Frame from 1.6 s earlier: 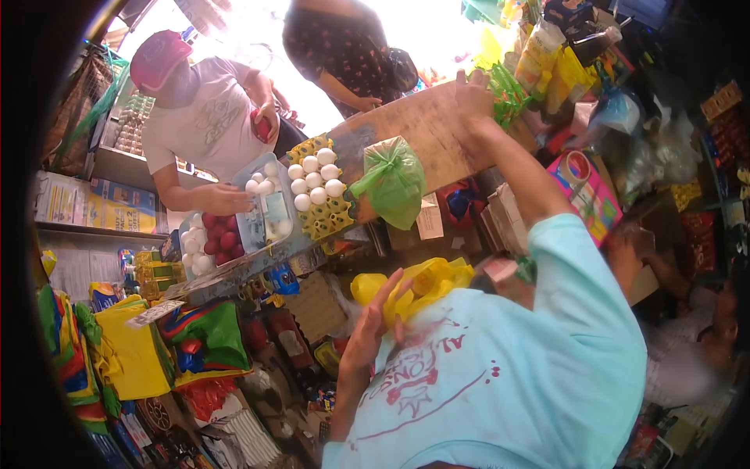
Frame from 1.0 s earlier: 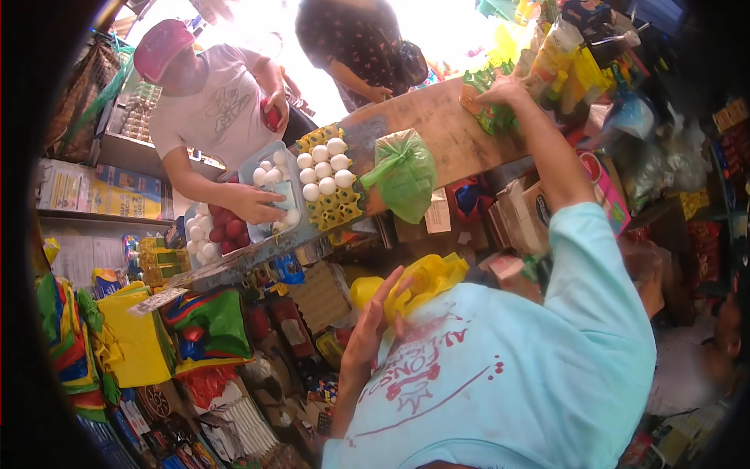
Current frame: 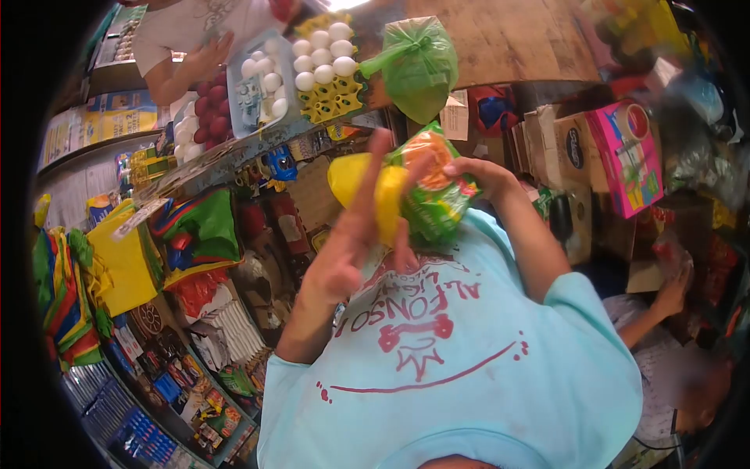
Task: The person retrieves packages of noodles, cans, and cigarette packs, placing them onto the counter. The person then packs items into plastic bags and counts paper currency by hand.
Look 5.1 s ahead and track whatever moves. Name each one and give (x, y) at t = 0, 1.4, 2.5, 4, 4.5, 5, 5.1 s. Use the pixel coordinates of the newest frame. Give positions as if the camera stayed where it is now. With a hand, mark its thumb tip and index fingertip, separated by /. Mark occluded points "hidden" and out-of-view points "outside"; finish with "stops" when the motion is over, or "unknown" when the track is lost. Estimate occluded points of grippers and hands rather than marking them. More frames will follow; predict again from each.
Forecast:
yellow plastic bag: (361, 188) (277, 193) (364, 206) (418, 96) (442, 58) outside (418, 4)
green noodle packets: (431, 188) (407, 135) hidden hidden hidden hidden hidden
green plastic bag of boxed packs: (417, 67) (417, 67) (417, 67) (576, 18) (615, 2) (637, 11) outside
left hand: (353, 281)/(379, 132) (317, 292)/(369, 156) (366, 260)/(408, 188) (108, 45)/outside unknown
right hand: (447, 171)/(423, 167) (404, 151)/(369, 132) (357, 228)/(353, 196) (662, 60)/(635, 20) (680, 61)/(635, 5) (699, 70)/(660, 12) (676, 46)/outside

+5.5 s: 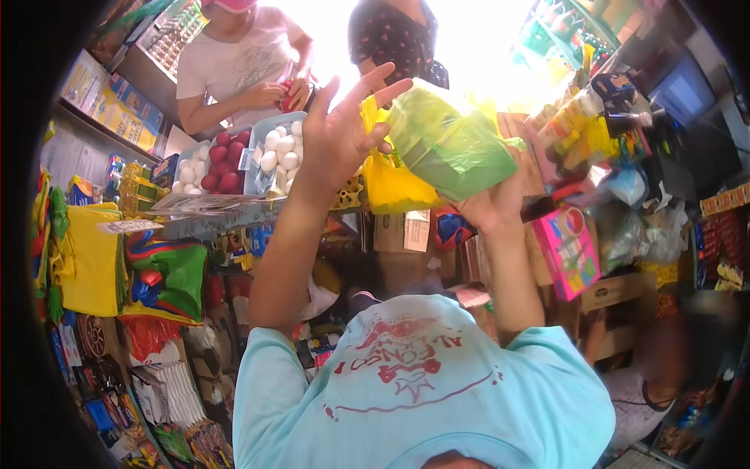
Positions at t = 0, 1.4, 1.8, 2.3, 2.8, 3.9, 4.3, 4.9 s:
yellow plastic bag: (396, 178) (436, 170) (429, 164) (438, 127) (429, 134) (406, 126) (396, 130) (407, 141)
green plastic bag of boxed packs: (451, 141) (403, 184) (409, 165) hidden hidden hidden hidden hidden
left hand: (337, 77)/(394, 70) (323, 121)/(385, 115) (328, 106)/(392, 100) (374, 119)/(426, 107) (386, 135)/(434, 127) (396, 132)/(429, 116) (443, 150)/(451, 130) (318, 284)/(326, 266)
right hand: (502, 138)/(461, 120) (496, 150)/(530, 131) (488, 92)/(481, 93) (488, 76)/(480, 72) (459, 121)/(453, 109) (410, 34)/(414, 35) (393, 52)/(397, 45) (297, 162)/(278, 138)

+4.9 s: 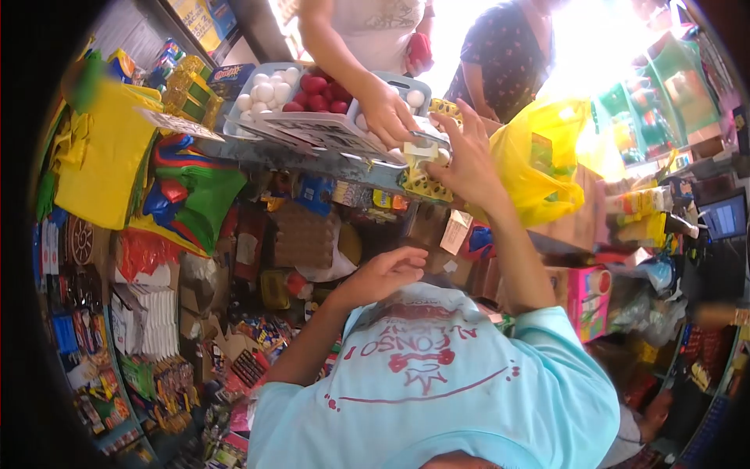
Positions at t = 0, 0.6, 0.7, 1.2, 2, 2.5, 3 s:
bunch of banknotes: (422, 150) (432, 174) (438, 187) (441, 232) (430, 252) (444, 277) (475, 260)
left hand: (418, 275)/(426, 257) (398, 244)/(402, 231) (402, 229)/(405, 219) (434, 219)/(435, 209) (414, 225)/(426, 218) (430, 248)/(451, 254) (478, 252)/(484, 246)
right hand: (448, 145)/(444, 112) (451, 170)/(445, 166) (455, 181)/(449, 177) (453, 224)/(449, 220) (443, 246)/(432, 247) (434, 284)/(438, 252) (525, 298)/(529, 288)

